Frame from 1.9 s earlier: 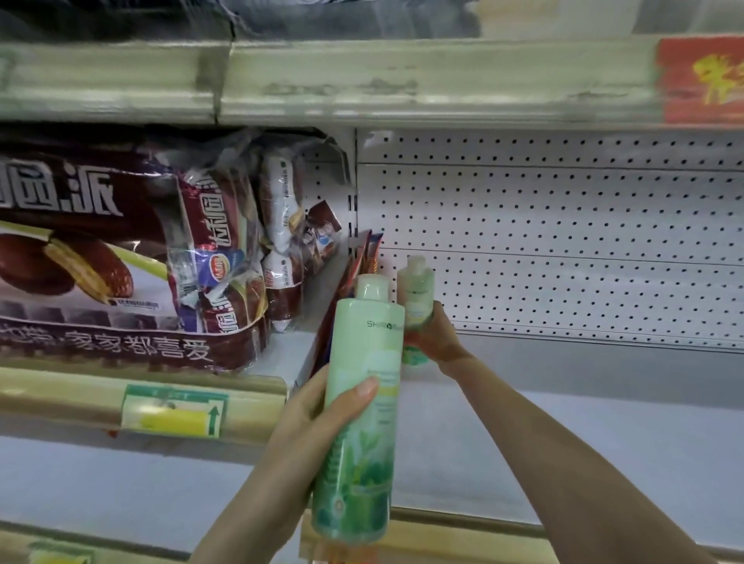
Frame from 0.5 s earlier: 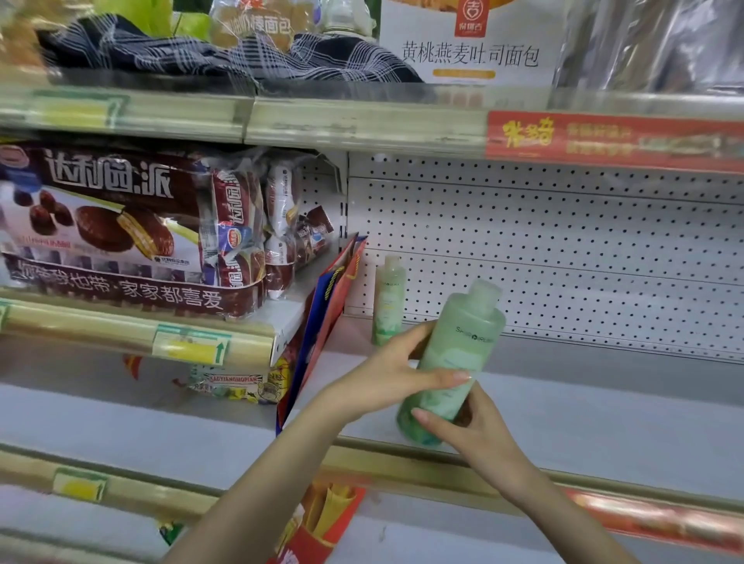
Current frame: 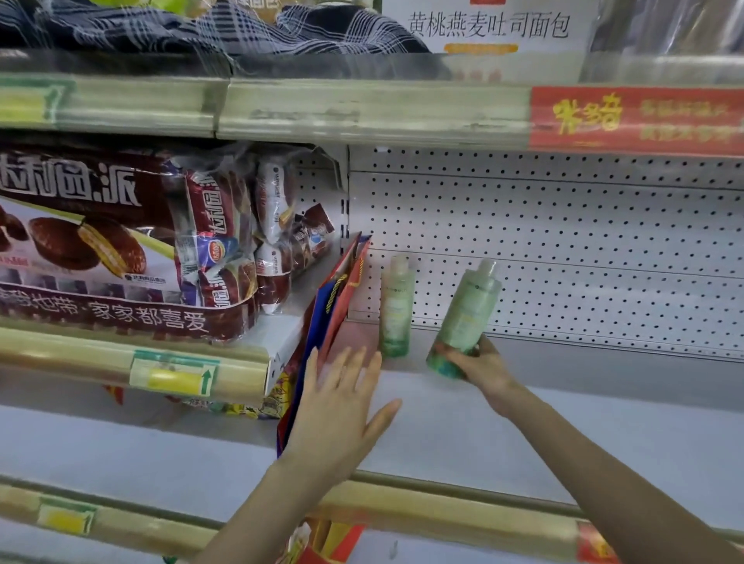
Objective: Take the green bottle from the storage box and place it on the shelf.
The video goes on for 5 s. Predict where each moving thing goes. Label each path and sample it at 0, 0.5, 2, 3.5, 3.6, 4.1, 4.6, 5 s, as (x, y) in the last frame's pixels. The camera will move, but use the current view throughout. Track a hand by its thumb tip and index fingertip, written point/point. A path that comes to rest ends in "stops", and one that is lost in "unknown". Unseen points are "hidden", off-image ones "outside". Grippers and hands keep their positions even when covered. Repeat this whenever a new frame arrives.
green bottle: (465, 320) (443, 313) (491, 352) hidden hidden hidden hidden hidden
left hand: (391, 391)/(368, 371) (372, 408)/(349, 384) outside/(343, 512) outside outside outside outside outside
right hand: (435, 347)/(449, 334) (421, 346)/(441, 330) outside outside outside outside outside outside

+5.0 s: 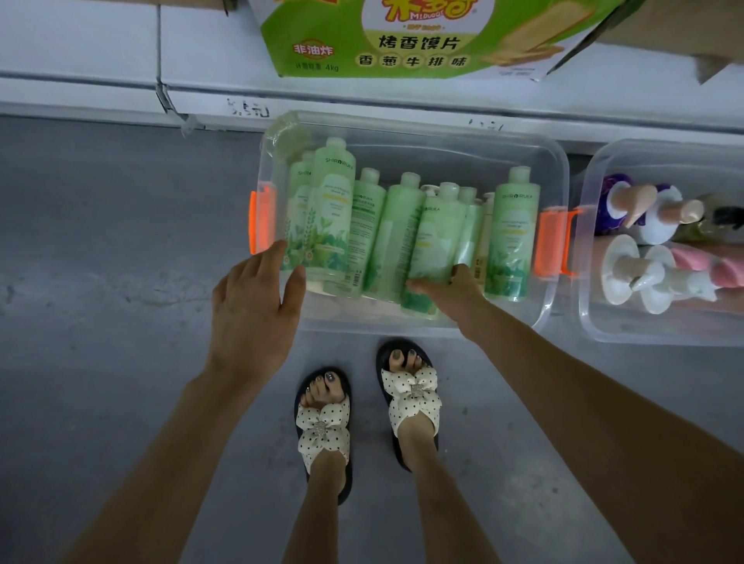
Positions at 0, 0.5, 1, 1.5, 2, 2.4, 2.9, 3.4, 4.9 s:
green bottle: (434, 249) (410, 255) (363, 285) (348, 297) (356, 285) (363, 296) (335, 290) hidden hidden
green bottle: (511, 234) (511, 234) (511, 234) (510, 238) (501, 251) (491, 253) (479, 243) hidden hidden
left hand: (298, 270)/(283, 245) (357, 234)/(356, 218) (365, 217)/(372, 228) (353, 244)/(350, 249) (355, 240)/(355, 242) (363, 244)/(356, 243) (339, 248)/(360, 260) unknown
right hand: (407, 280)/(438, 270) (403, 301)/(393, 279) (425, 261)/(386, 292) (496, 192)/(531, 173) (485, 227)/(522, 186) (465, 270)/(501, 262) (464, 249)/(437, 251) unknown

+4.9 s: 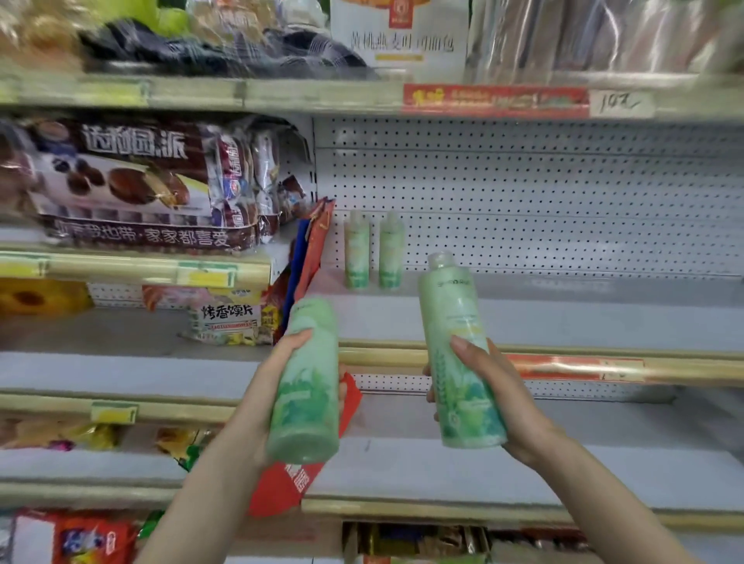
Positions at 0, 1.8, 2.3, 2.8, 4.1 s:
green bottle: (307, 379) (312, 302) (383, 263) (407, 281) (345, 263)
green bottle: (459, 354) (432, 253) stops
left hand: (318, 335)/(342, 361) (338, 268)/(330, 288) (406, 271)/(392, 240) (433, 277)/(413, 260) (274, 344)/(254, 361)
right hand: (451, 352)/(432, 346) (429, 283)/(436, 273) (374, 331)/(374, 287) (371, 315)/(383, 287) (326, 293)/(346, 277)

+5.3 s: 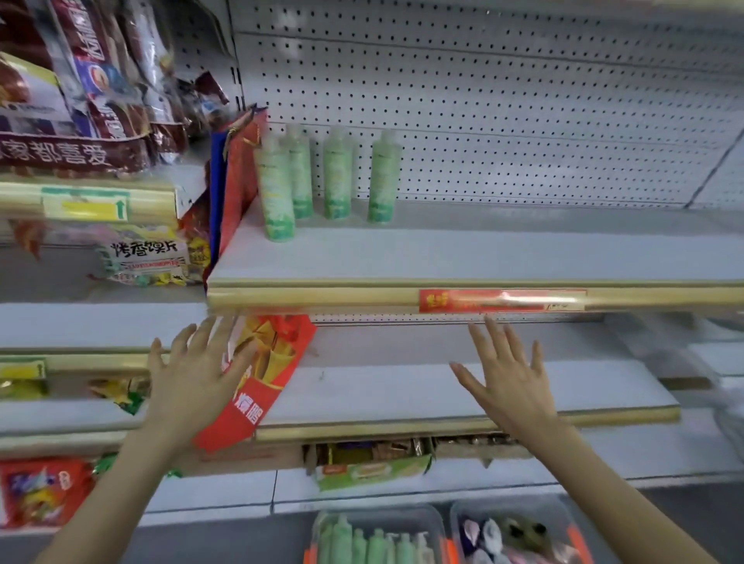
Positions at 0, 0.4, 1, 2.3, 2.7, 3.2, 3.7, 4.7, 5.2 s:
green bottle: (405, 551) (405, 551) (405, 551) outside outside outside outside outside outside
green bottle: (377, 549) (377, 549) (377, 549) (377, 549) (377, 549) (377, 549) (377, 549) (377, 549) outside
left hand: (254, 347)/(227, 316) (283, 449)/(251, 416) (279, 534)/(265, 508) outside outside outside outside outside outside
right hand: (454, 360)/(471, 326) (467, 446)/(471, 402) (416, 527)/(426, 494) outside outside outside outside outside (369, 560)/(389, 555)

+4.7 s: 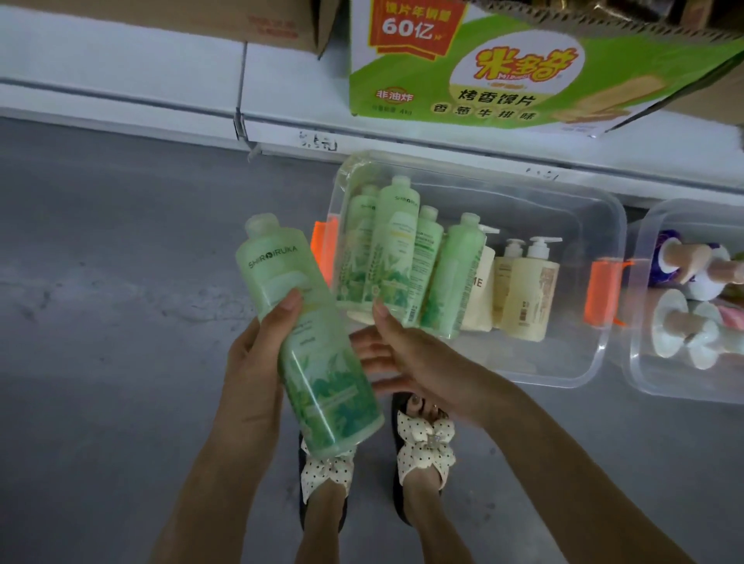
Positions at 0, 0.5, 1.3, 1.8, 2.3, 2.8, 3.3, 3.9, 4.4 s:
green bottle: (308, 337) (249, 367) (277, 364) hidden hidden hidden hidden hidden hidden
green bottle: (452, 277) (452, 275) (452, 276) (735, 90) hidden hidden hidden hidden hidden
left hand: (319, 305)/(330, 298) (235, 335)/(270, 325) (260, 307)/(298, 311) unknown
right hand: (364, 305)/(334, 345) (446, 260)/(483, 259) (459, 266)/(430, 261) unknown

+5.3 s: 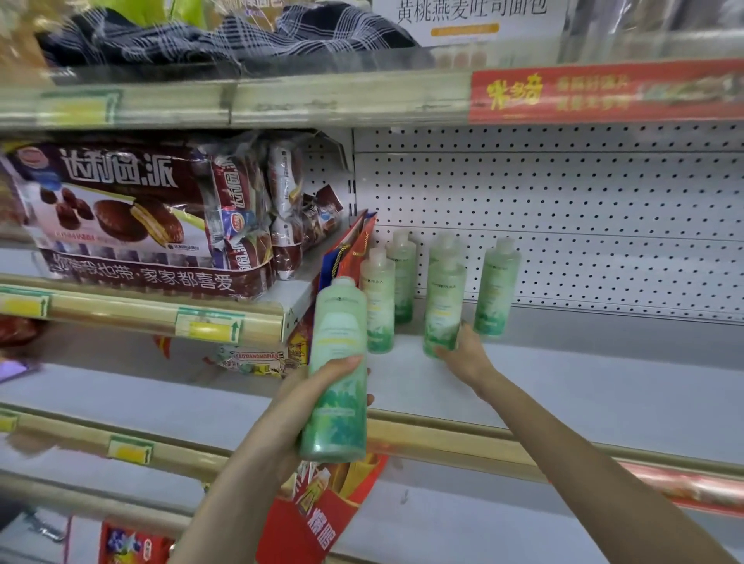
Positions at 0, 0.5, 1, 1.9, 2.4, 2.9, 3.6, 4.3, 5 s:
green bottle: (336, 370) (439, 431) (487, 427) (511, 325) (504, 309) (501, 312) (499, 319) (499, 319) hidden
left hand: (375, 369)/(365, 364) (470, 455)/(456, 404) (505, 463)/(479, 418) (368, 418)/(332, 353) (347, 415)/(322, 364) (343, 398)/(321, 358) (299, 433)/(279, 400) (311, 514)/(288, 468) outside
right hand: (429, 349)/(447, 326) (524, 354)/(441, 355) (488, 349)/(464, 352) (488, 359)/(512, 329) (480, 352)/(506, 327) (483, 355)/(500, 332) (520, 416)/(551, 371) outside/(599, 535) outside

